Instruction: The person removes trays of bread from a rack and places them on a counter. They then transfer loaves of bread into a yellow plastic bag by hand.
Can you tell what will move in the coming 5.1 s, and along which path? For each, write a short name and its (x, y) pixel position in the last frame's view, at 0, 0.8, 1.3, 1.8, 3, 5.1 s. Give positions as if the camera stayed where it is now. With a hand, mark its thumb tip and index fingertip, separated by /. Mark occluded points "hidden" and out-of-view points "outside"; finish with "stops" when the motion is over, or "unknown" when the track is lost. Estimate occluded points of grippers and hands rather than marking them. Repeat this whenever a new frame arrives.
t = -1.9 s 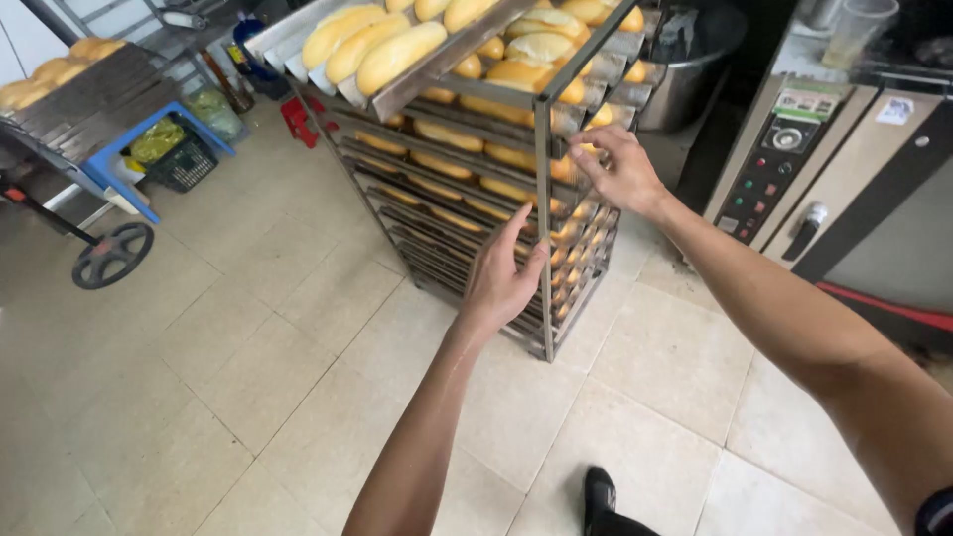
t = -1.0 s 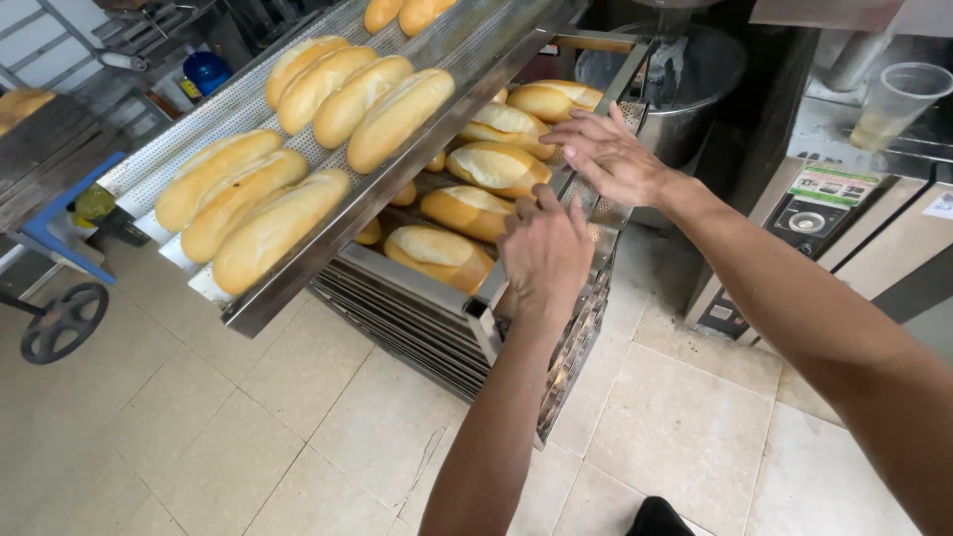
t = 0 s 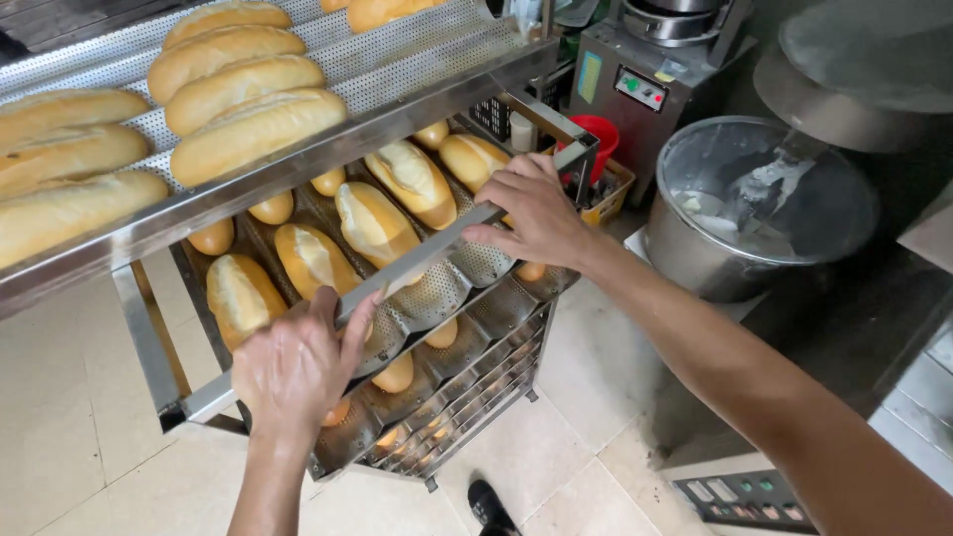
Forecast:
metal wheeled bread rack: (372, 290) (378, 216) (424, 192) (404, 144) (261, 190) (150, 206)
left hand: (375, 295)/(329, 326) (370, 191)/(330, 225) (487, 114)/(448, 155) (468, 38)/(437, 74) (273, 123)/(248, 167) unknown
right hand: (466, 242)/(481, 206) (453, 161)/(468, 145) (489, 104)/(495, 109) (455, 28)/(462, 40) (319, 17)/(308, 19) (306, 73)/(308, 76)

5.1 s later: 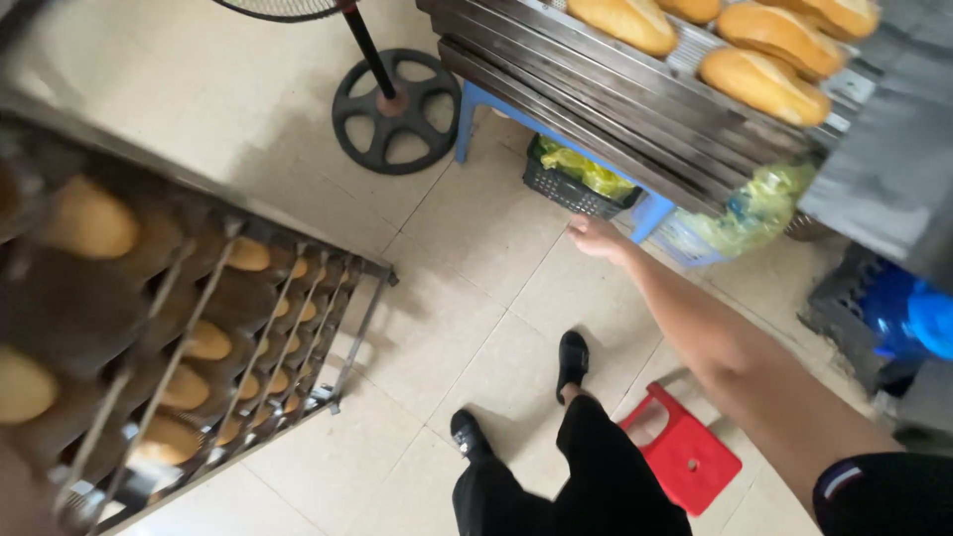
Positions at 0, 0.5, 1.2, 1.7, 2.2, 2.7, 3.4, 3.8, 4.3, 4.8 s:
yellow plastic bag: (584, 170) (560, 167) (576, 218) (895, 408) outside hidden hidden outside outside outside
right hand: (565, 230)/(568, 217) (592, 184)/(612, 178) (646, 269)/(628, 264) outside outside unknown

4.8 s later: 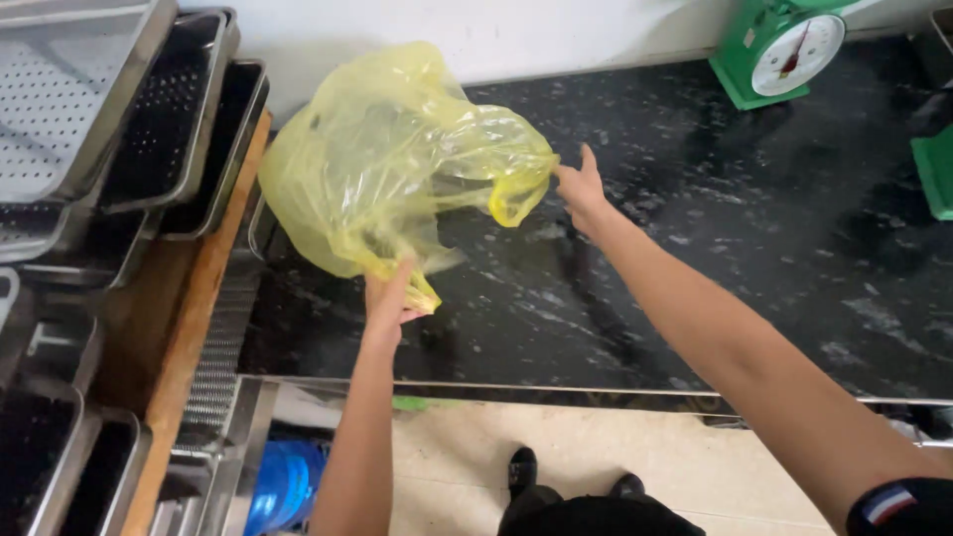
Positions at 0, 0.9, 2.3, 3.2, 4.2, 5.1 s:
yellow plastic bag: (395, 164) (633, 222) stops
left hand: (405, 258)/(377, 251) (387, 278)/(320, 267) (650, 261)/(646, 255) outside outside outside
right hand: (550, 165)/(585, 149) (532, 215)/(524, 209) outside outside outside outside

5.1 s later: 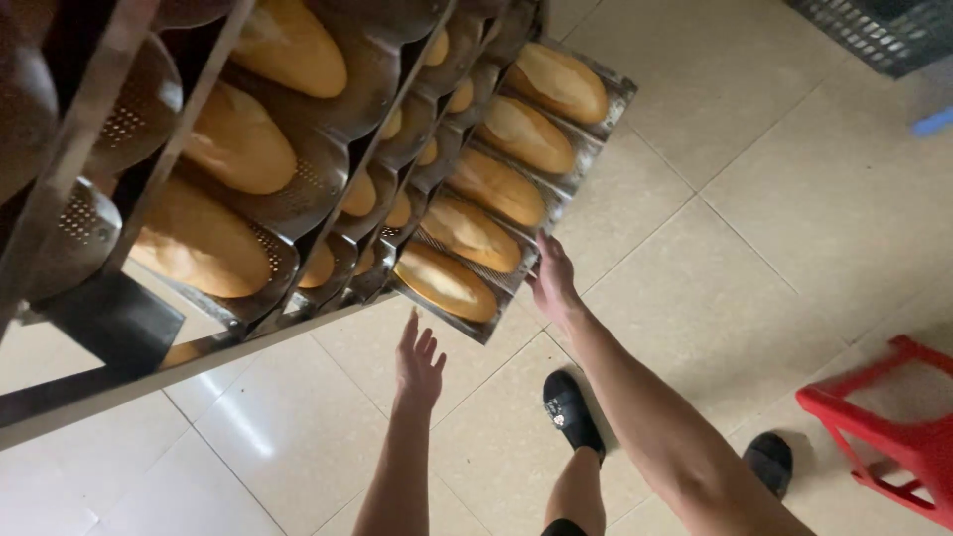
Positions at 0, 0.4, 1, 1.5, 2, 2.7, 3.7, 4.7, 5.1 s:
perforated metal baguette tray: (509, 186) (586, 255) (744, 458) outside outside outside outside stops
golden bread loaf: hidden (506, 44) (754, 203) outside outside outside outside outside outside
golden bread loaf: hidden (480, 96) (722, 260) outside outside outside outside outside outside
golden bread loaf: hidden (444, 148) (655, 300) outside outside outside outside stops
golden bread loaf: hidden (414, 194) (598, 335) outside outside outside outside stops
golden bread loaf: hidden (381, 243) (551, 388) outside outside outside outside stops
golden bread loaf: hidden (488, 322) outside outside outside outside outside stops
golden bread loaf: hidden (553, 229) (779, 457) outside outside outside outside stops
golden bread loaf: hidden (590, 174) (841, 412) outside outside outside outside stops
golden bread loaf: hidden (631, 120) (910, 367) outside outside outside outside stops
left hand: (410, 323)/(415, 321) (407, 291)/(443, 276) (606, 490)/(626, 476) outside outside outside outside unknown
right hand: (542, 235)/(533, 231) (763, 381)/(726, 373) outside outside outside outside outside outside unknown

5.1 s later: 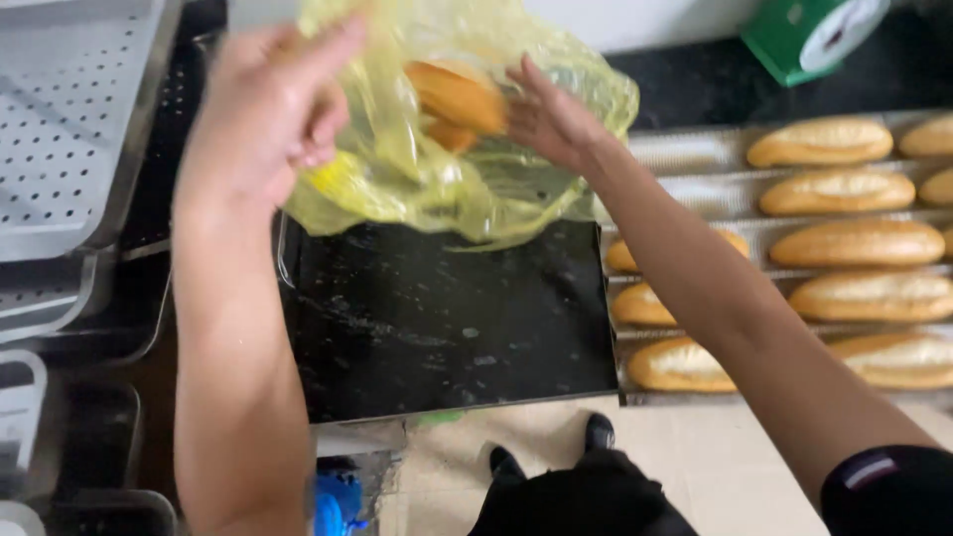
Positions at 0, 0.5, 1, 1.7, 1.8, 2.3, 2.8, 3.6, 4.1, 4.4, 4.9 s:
yellow plastic bag: (454, 131) (406, 102) (505, 101) (453, 131) (462, 134) (421, 159) (412, 150) (467, 141) (492, 137) (476, 148) (382, 188)
golden bread loaf: (456, 95) (445, 125) stops
golden bread loaf: (447, 131) (447, 168) stops
golden bread loaf: (655, 253) (650, 243) (647, 246) (667, 306) (653, 335) (464, 126) hidden hidden hidden hidden (390, 170)
golden bread loaf: (652, 304) (652, 304) (652, 304) (630, 299) (626, 298) (427, 111) hidden hidden hidden hidden hidden
golden bread loaf: (688, 365) (688, 365) (688, 365) (688, 365) (688, 365) (688, 365) (688, 365) (704, 349) (863, 335) (789, 408) (632, 256)
golden bread loaf: (893, 360) (893, 360) (893, 360) (893, 360) (893, 360) (893, 360) (893, 360) (893, 360) (817, 360) (731, 372) (552, 257)
left hand: (361, 35)/(368, 24) (356, 58)/outside (447, 49)/outside (332, 142)/(303, 134) (353, 120)/(351, 129) (355, 178)/(282, 71) (313, 113)/(369, 82) unknown
right hand: (537, 69)/(510, 82) (669, 248)/(689, 221) (675, 260)/(681, 230) (723, 315)/(692, 282) (709, 339)/(672, 287) (524, 112)/(495, 111) (666, 353)/(659, 307) (727, 395)/(726, 318) (900, 360)/(883, 323) (818, 429)/(760, 344) (681, 259)/(625, 254)

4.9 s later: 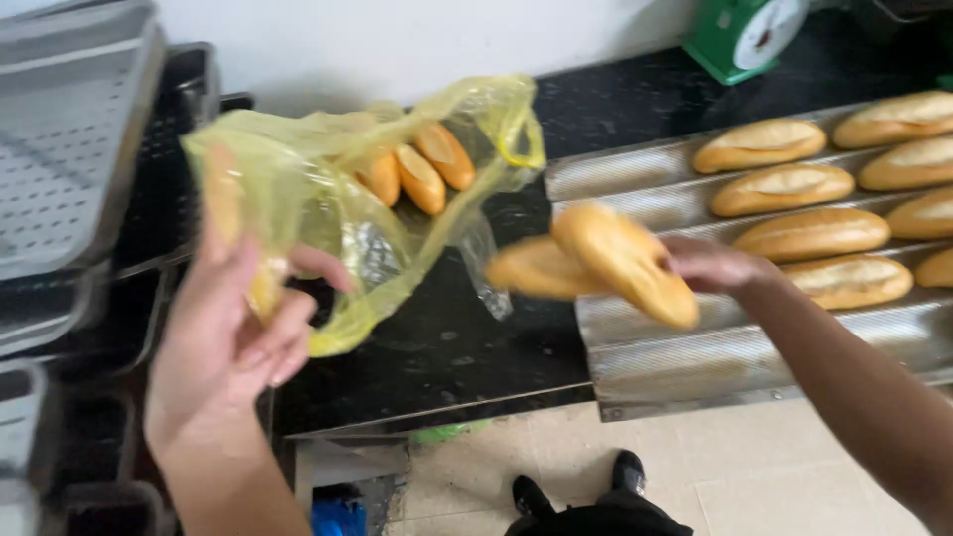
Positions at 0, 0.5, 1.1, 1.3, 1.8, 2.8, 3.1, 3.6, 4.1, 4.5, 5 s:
yellow plastic bag: (362, 201) (308, 213) (484, 190) (485, 185) (539, 182) (547, 166) (513, 181) (512, 196) (477, 193) (569, 156) (559, 151)
golden bread loaf: (810, 234) (810, 234) (810, 234) (810, 234) (805, 220) (775, 173) (749, 198) (602, 202) hidden hidden hidden
golden bread loaf: (782, 189) (782, 189) (782, 189) (782, 189) (782, 189) (768, 199) (730, 174) (560, 177) hidden hidden hidden
left hand: (243, 229)/(223, 144) (167, 273)/(133, 189) (422, 171)/(416, 173) (407, 138)/(429, 171) (491, 144)/(485, 181) (525, 169)/(448, 131) (440, 197)/(397, 167) (432, 193)/(390, 154) (373, 199)/(481, 210) (502, 158)/(506, 120) (479, 157)/(529, 220)
right hand: (670, 262)/(620, 264) (457, 137)/(468, 57) (794, 218)/(785, 204) (829, 279)/(842, 250) (823, 302)/(818, 242) (820, 194)/(801, 173) (805, 206)/(768, 169) (676, 207)/(614, 162) (625, 178)/(602, 168) (776, 155)/(794, 93) (793, 162)/(791, 124)

